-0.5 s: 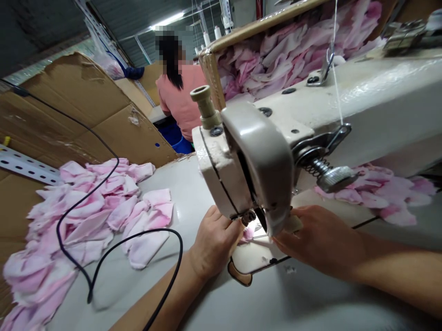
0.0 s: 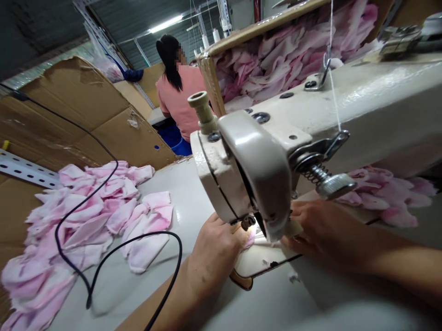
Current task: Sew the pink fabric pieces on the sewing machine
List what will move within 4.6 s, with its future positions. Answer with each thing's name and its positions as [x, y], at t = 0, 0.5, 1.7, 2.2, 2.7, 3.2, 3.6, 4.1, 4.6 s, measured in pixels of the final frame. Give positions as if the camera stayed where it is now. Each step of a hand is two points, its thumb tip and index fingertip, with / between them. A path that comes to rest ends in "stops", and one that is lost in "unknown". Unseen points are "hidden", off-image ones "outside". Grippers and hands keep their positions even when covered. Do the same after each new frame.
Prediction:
small pink fabric piece: [249, 239] [247, 235] [244, 234] [242, 239] [244, 232] [243, 232] [248, 237] [246, 240] [247, 241]
left hand: [249, 232]/[245, 238] [244, 245]/[244, 248] [242, 237]/[246, 235] [236, 233]/[240, 241] [239, 237]/[241, 248] [239, 237]/[241, 247] [249, 242]/[249, 242] [236, 241]/[247, 237] [239, 235]/[244, 230]
right hand: [288, 230]/[293, 241] [287, 219]/[289, 229] [291, 219]/[298, 231] [278, 226]/[282, 232] [278, 222]/[288, 231] [276, 222]/[283, 230] [273, 227]/[281, 236] [276, 232]/[290, 248] [277, 230]/[286, 247]

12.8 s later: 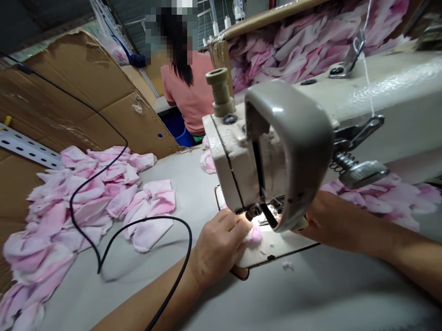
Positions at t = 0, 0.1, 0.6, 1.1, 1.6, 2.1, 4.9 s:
small pink fabric piece: [253, 234] [253, 234] [252, 235] [253, 238] [249, 234] [248, 231] [237, 216]
left hand: [246, 232]/[251, 232] [243, 232]/[246, 235] [246, 223]/[243, 231] [251, 229]/[252, 232] [257, 239]/[259, 233] [255, 239]/[258, 232] [229, 221]/[237, 220]
right hand: [288, 214]/[294, 223] [288, 218]/[293, 226] [280, 227]/[292, 235] [282, 228]/[294, 237] [290, 217]/[293, 226] [286, 215]/[290, 227] unknown

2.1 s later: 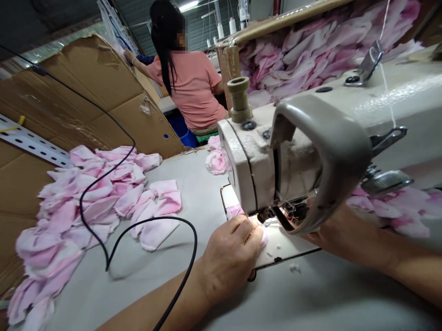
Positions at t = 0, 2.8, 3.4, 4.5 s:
small pink fabric piece: [256, 232] [244, 216] [252, 222] [254, 224]
left hand: [262, 240]/[265, 232] [236, 221]/[244, 220] [255, 237]/[263, 233] [254, 230]/[257, 230]

